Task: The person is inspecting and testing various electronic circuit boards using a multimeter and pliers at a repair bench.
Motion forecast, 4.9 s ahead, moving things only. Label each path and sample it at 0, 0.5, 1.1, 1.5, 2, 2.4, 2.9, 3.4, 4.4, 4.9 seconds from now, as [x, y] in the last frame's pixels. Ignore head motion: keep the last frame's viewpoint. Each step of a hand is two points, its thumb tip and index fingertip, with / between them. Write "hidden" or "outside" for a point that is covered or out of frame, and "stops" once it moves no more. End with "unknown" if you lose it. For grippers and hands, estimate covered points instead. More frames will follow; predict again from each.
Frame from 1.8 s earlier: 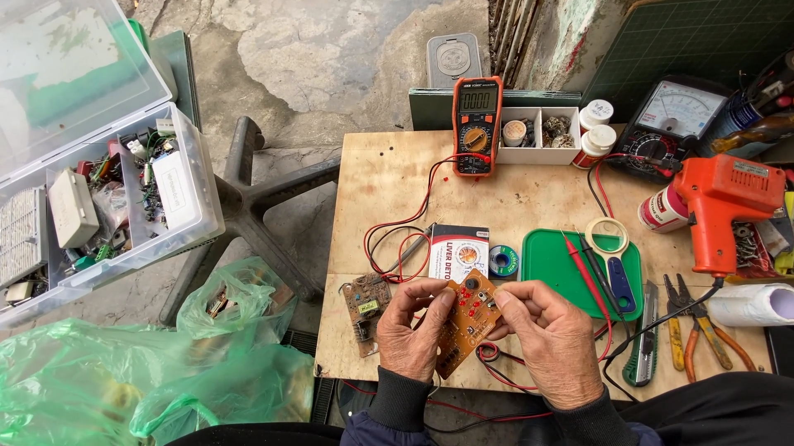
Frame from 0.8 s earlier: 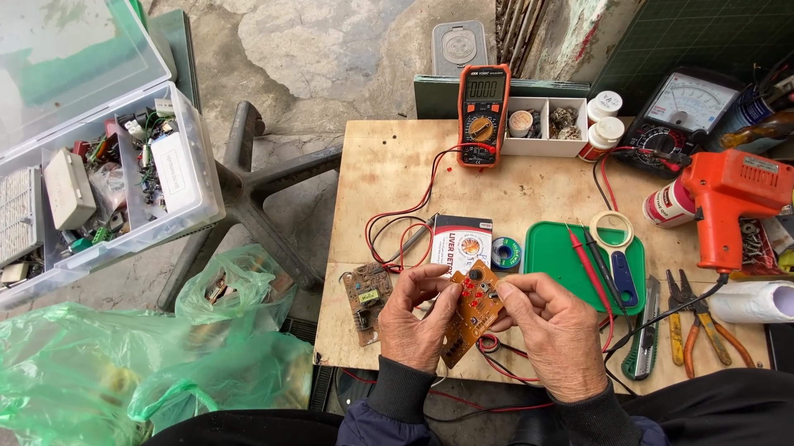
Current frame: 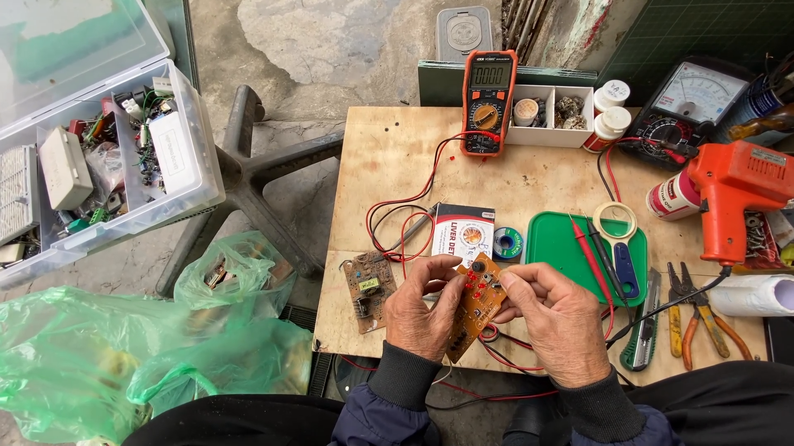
orange circuit board: [474, 306] [472, 303] [485, 304] [485, 304] [495, 313] [504, 322] [504, 320] [504, 318] [468, 280] [462, 260]
left hand: [460, 277]/[456, 265] [460, 278]/[457, 265] [471, 294]/[469, 272] [472, 302]/[462, 273] [480, 313]/[467, 288] [499, 332]/[475, 297] [490, 328]/[479, 299] [490, 328]/[481, 300] [446, 259]/[446, 257] [432, 253]/[436, 250]
right hand: [505, 277]/[499, 286] [505, 282]/[499, 286] [528, 303]/[519, 291] [532, 306]/[523, 294] [542, 312]/[534, 300] [556, 321]/[543, 306] [553, 314]/[539, 300] [551, 314]/[538, 299] [503, 257]/[492, 262] [505, 251]/[500, 249]

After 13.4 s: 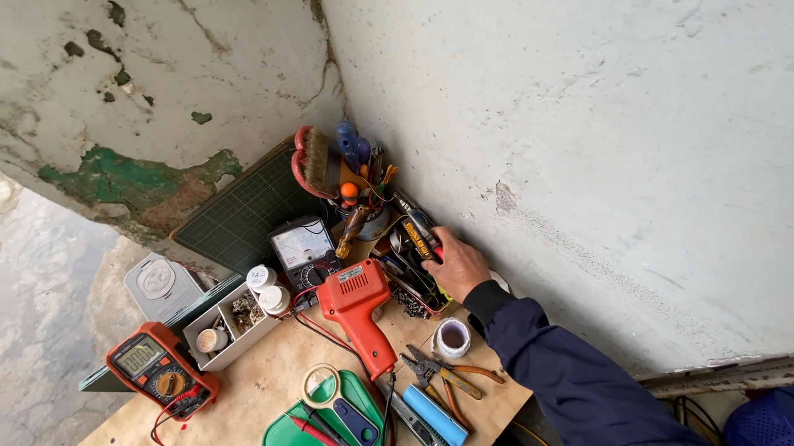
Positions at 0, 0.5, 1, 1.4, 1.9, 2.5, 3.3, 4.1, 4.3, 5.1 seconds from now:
red and black long-nose pliers: [424, 235] [455, 267] outside outside outside outside outside outside outside outside
right hand: [425, 262]/[432, 235] [434, 281]/[437, 263] outside outside outside outside outside outside outside outside

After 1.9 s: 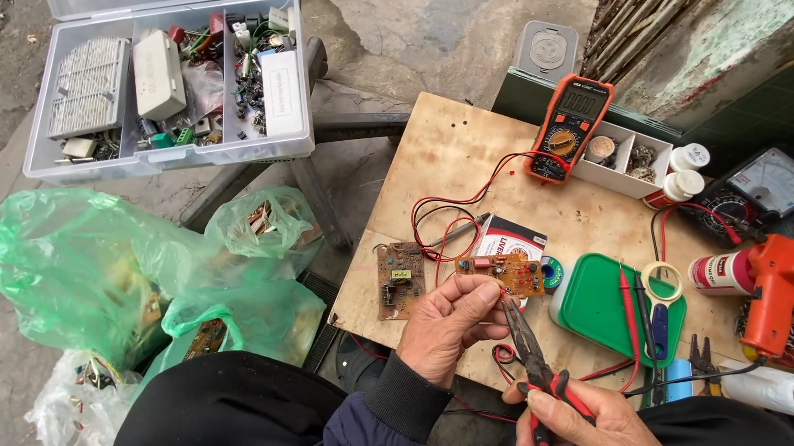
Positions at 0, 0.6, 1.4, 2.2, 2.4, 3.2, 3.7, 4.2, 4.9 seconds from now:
red and black long-nose pliers: [540, 372] [547, 374] [549, 377] [545, 378] [544, 381] [550, 389] stops
small red LED: [502, 290] [509, 296] [510, 297] [509, 299] [508, 302] [510, 312] [513, 313] [512, 304] [516, 306]
left hand: [494, 292]/[499, 289] [500, 298]/[506, 296] [500, 298]/[506, 295] [499, 300]/[514, 298] [499, 303]/[510, 299] [504, 312]/[514, 309] stops
right hand: [533, 398]/[505, 401] [540, 397]/[511, 401] [540, 400]/[512, 403] [537, 398]/[517, 417] [538, 402]/[521, 425] [544, 412]/[532, 438] [544, 412]/[531, 438] [543, 409]/[519, 422] [547, 409]/[518, 421]

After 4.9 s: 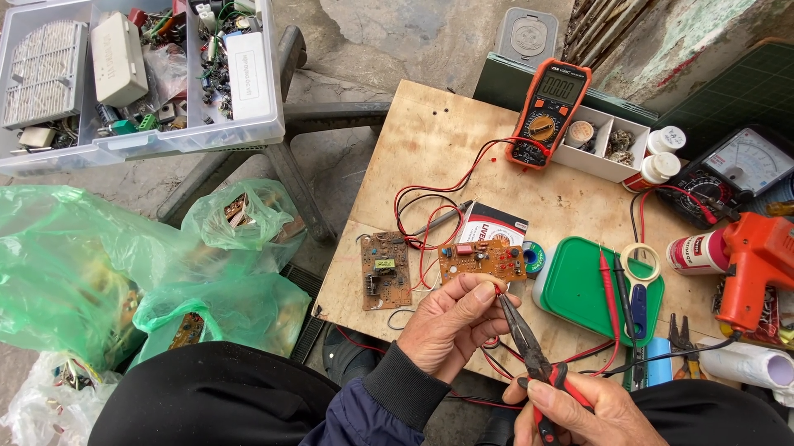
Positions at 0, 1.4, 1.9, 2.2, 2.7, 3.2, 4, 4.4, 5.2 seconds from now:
right hand: [531, 389]/[504, 403] [539, 390]/[518, 413] [538, 384]/[516, 411] [536, 384]/[514, 410] [542, 396]/[506, 406] [541, 397]/[510, 410] [543, 387]/[519, 413] [545, 394]/[509, 404] [540, 386]/[506, 400]

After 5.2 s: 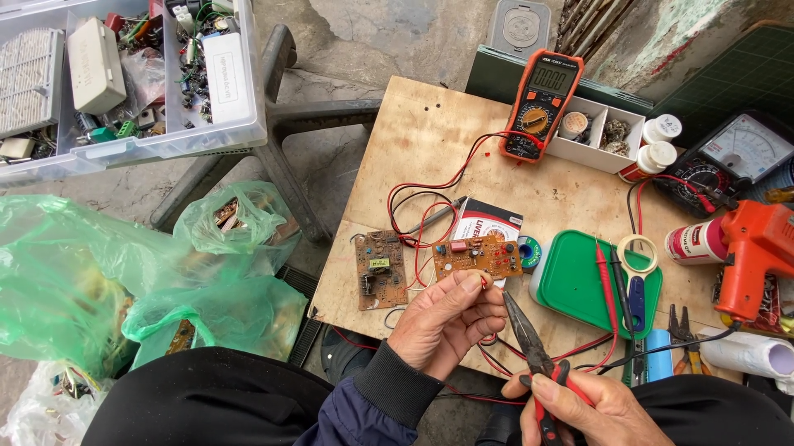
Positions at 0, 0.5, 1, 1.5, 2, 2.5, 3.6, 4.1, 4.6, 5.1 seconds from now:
red and black long-nose pliers: [541, 364] [528, 369] [582, 298] [579, 300] [545, 352] [520, 376] [522, 375] [520, 371] [521, 368] [528, 375]
small red LED: [484, 282] [486, 285] [503, 301] [506, 307] [489, 289] [488, 295] [489, 294] [489, 290] stops
left hand: [474, 283]/[488, 285] [476, 285]/[491, 285] [492, 303]/[508, 300] [499, 306]/[511, 302] [480, 294]/[496, 289] [479, 297]/[496, 293] [480, 297]/[496, 293] [481, 293]/[496, 290] [483, 291]/[497, 288] [477, 287]/[488, 283]
right hand: [536, 383]/[503, 398] [523, 388]/[494, 398] [534, 318]/[535, 309] [522, 322]/[530, 310] [536, 366]/[504, 382] [515, 398]/[488, 411] [516, 395]/[499, 415] [512, 389]/[498, 413] [516, 387]/[497, 410] [524, 396]/[488, 392]

